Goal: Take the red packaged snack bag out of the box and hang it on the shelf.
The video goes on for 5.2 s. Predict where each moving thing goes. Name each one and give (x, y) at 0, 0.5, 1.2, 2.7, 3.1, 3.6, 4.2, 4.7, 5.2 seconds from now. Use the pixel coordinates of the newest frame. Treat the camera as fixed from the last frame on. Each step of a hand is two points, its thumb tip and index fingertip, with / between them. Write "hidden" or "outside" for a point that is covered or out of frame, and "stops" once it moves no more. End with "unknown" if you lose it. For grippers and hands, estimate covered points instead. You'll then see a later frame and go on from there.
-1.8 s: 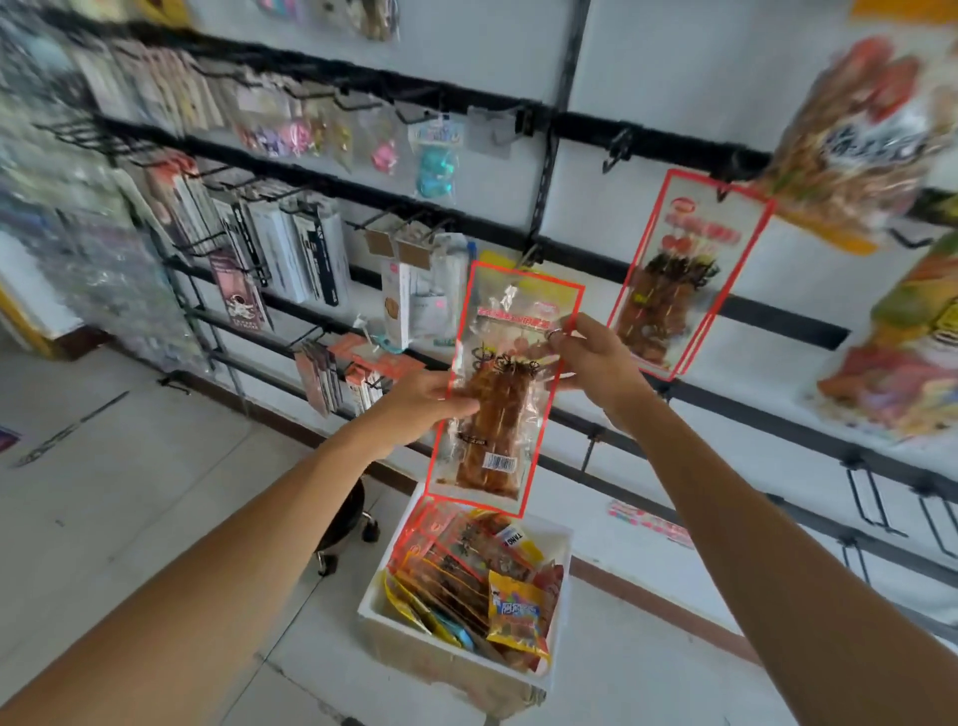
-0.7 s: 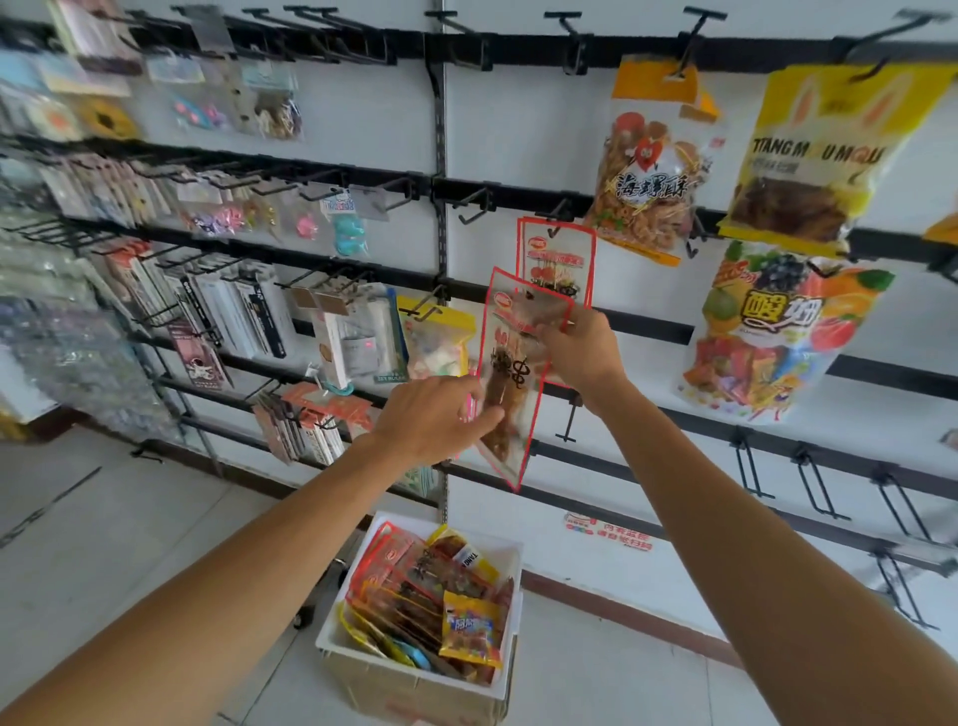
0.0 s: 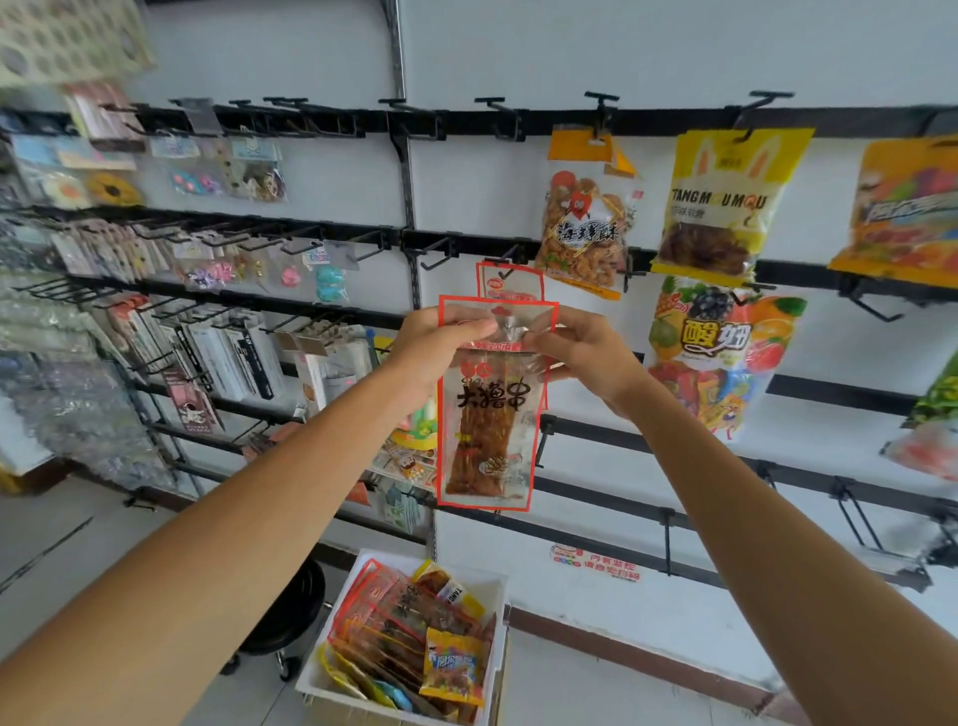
red-bordered clear snack bag: (493, 404) (498, 391) (494, 365) (521, 341) stops
left hand: (494, 331)/(495, 322) (504, 308)/(508, 300) (480, 289)/(481, 285) (485, 299)/(484, 306) (480, 344)/(484, 343) (408, 409)/(417, 391) (360, 563)/(366, 539) (331, 609)/(337, 597) (346, 597)/(349, 585)
right hand: (527, 341)/(529, 341) (518, 294)/(513, 297) (503, 284)/(501, 292) (530, 278)/(538, 291) (522, 344)/(525, 347) (444, 416)/(456, 397) (381, 570)/(393, 544) (362, 603)/(375, 587) (375, 589)/(383, 573)

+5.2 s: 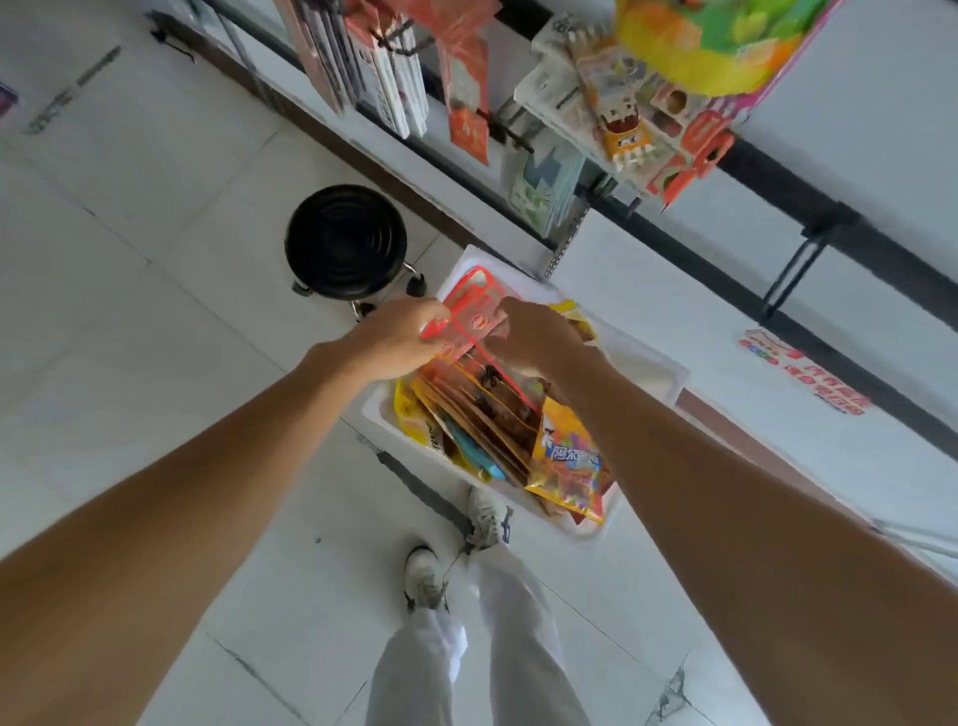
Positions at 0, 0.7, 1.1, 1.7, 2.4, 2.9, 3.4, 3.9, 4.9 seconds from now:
red-bordered clear snack bag: (486, 344) (487, 368) (501, 368) (541, 301) hidden hidden hidden hidden hidden
left hand: (441, 339)/(446, 314) (437, 350)/(448, 328) (440, 359)/(455, 336) (452, 356)/(439, 291) unknown
right hand: (489, 340)/(502, 310) (498, 331)/(500, 323) (529, 317)/(515, 317) (634, 208)/(621, 182) unknown

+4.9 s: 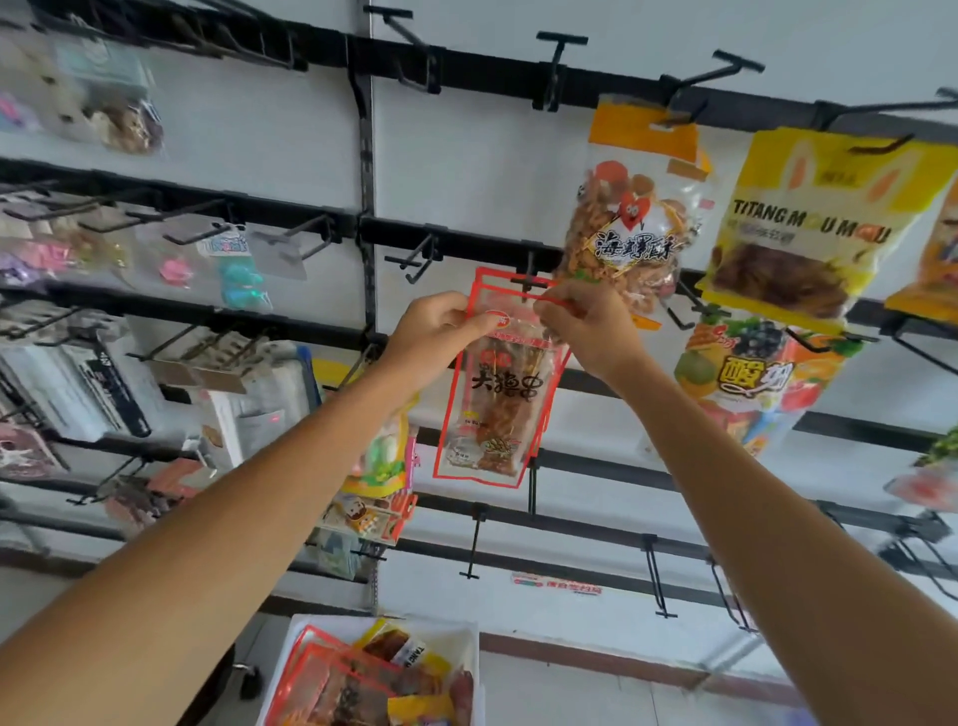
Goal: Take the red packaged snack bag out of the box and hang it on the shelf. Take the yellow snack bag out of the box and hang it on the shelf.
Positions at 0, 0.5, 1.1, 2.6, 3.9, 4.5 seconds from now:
red-bordered clear snack bag: (503, 389) (503, 384) (503, 365) (524, 375) stops
small yellow candy bag: (421, 711) (421, 711) (421, 711) (421, 711) outside outside
left hand: (494, 318)/(492, 318) (498, 302)/(502, 297) (505, 294)/(507, 292) (388, 557)/(387, 537) outside outside
right hand: (539, 303)/(536, 312) (533, 299)/(530, 309) (539, 302)/(536, 300) (406, 555)/(411, 514) outside/(421, 716) outside

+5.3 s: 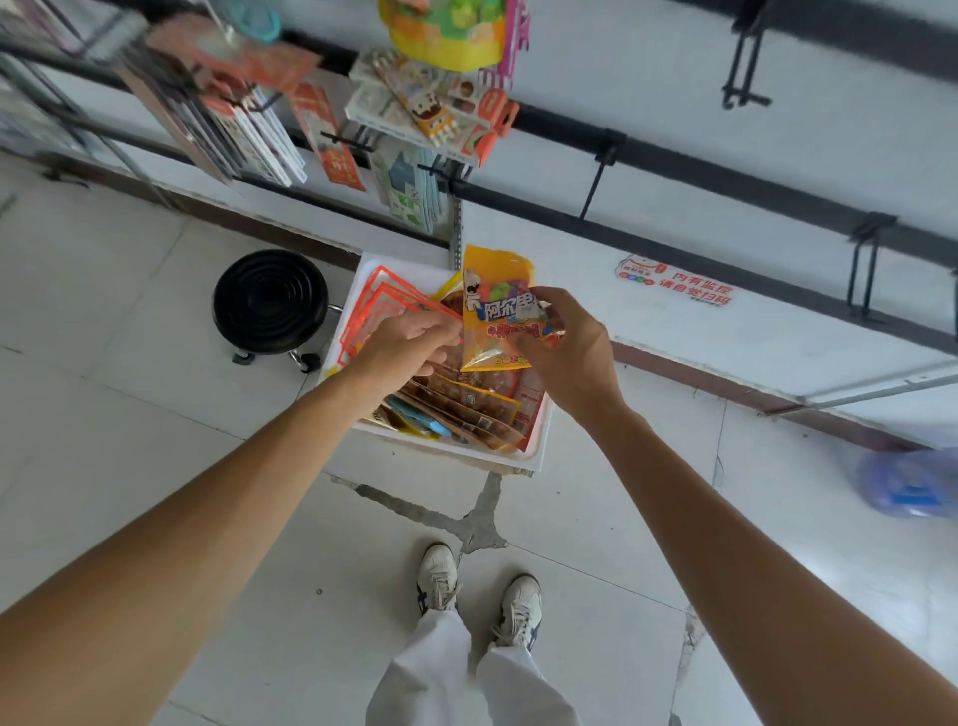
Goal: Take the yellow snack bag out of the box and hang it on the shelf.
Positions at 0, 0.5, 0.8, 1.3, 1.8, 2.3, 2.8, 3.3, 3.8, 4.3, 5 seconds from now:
small yellow candy bag: (500, 310) (629, 185) outside hidden hidden hidden hidden hidden hidden hidden hidden
left hand: (458, 320)/(462, 325) (566, 212)/(572, 211) (713, 85)/(747, 31) unknown
right hand: (511, 329)/(528, 291) (625, 248)/(663, 158) (866, 150)/outside unknown

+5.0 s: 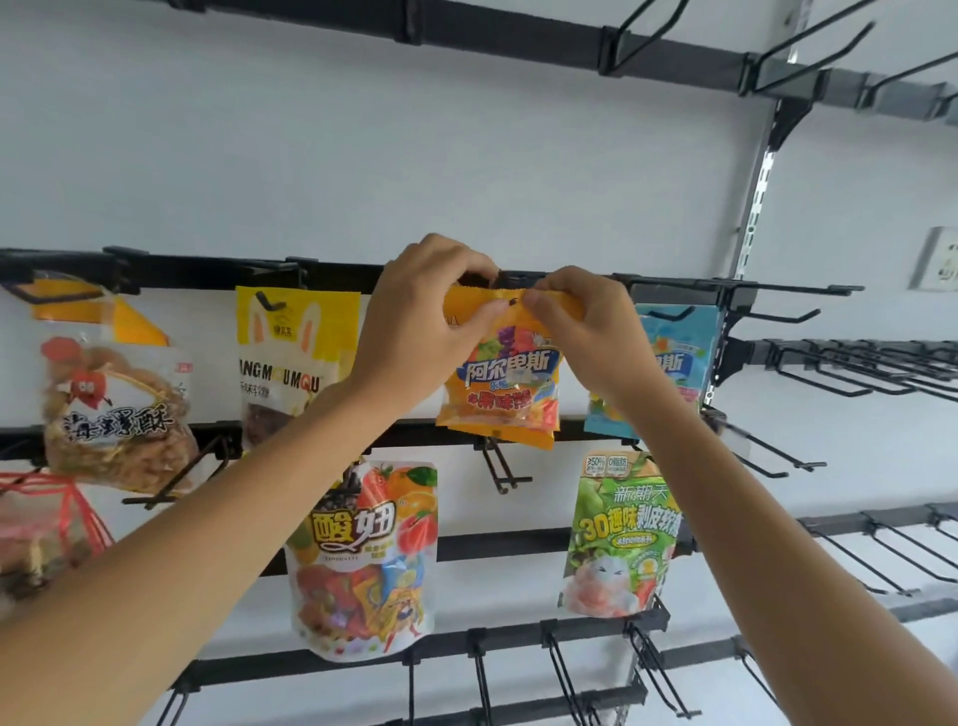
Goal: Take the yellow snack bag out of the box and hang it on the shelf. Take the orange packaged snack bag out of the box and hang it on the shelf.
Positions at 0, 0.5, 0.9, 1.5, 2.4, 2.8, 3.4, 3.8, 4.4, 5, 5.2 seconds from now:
small yellow candy bag: (506, 367) (511, 367) (495, 364) (482, 365) stops
left hand: (509, 297)/(493, 276) (488, 342)/(490, 323) (476, 373)/(472, 332) (467, 418)/(485, 372) outside unknown
right hand: (531, 291)/(530, 303) (517, 300)/(516, 309) (506, 295)/(505, 304) (525, 392)/(529, 362) outside outside outside outside outside outside outside

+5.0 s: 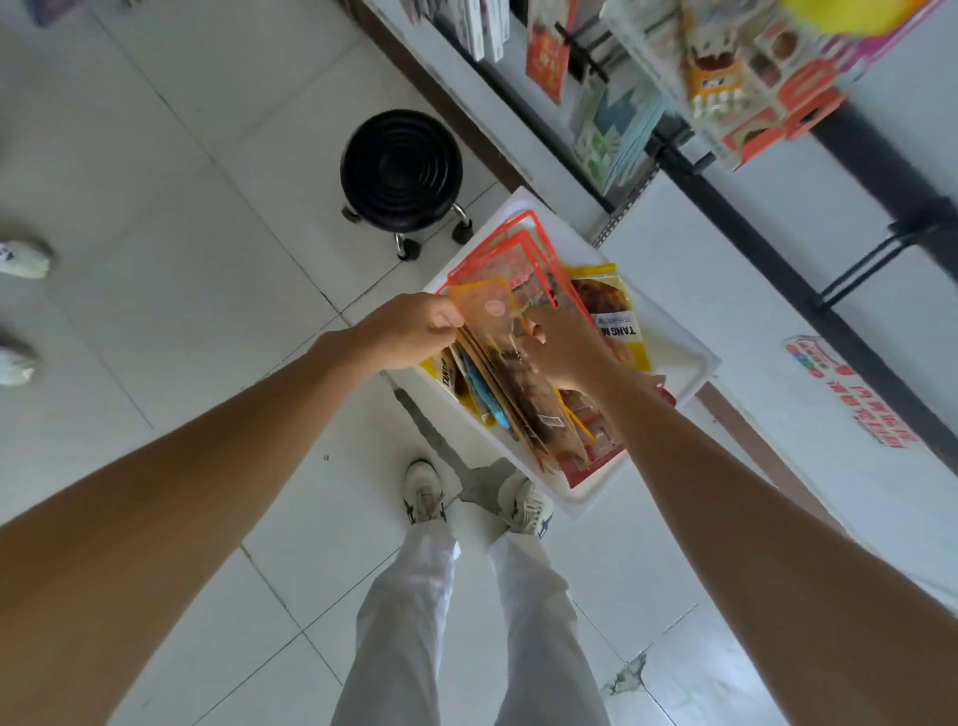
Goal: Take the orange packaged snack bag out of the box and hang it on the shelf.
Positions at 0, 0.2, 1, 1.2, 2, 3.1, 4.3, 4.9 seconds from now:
orange-bordered clear snack bag: (519, 367) (536, 321) hidden hidden hidden hidden hidden hidden
left hand: (450, 333)/(463, 323) (470, 306)/(483, 299) outside unknown
right hand: (522, 337)/(522, 341) (563, 288)/(560, 298) unknown

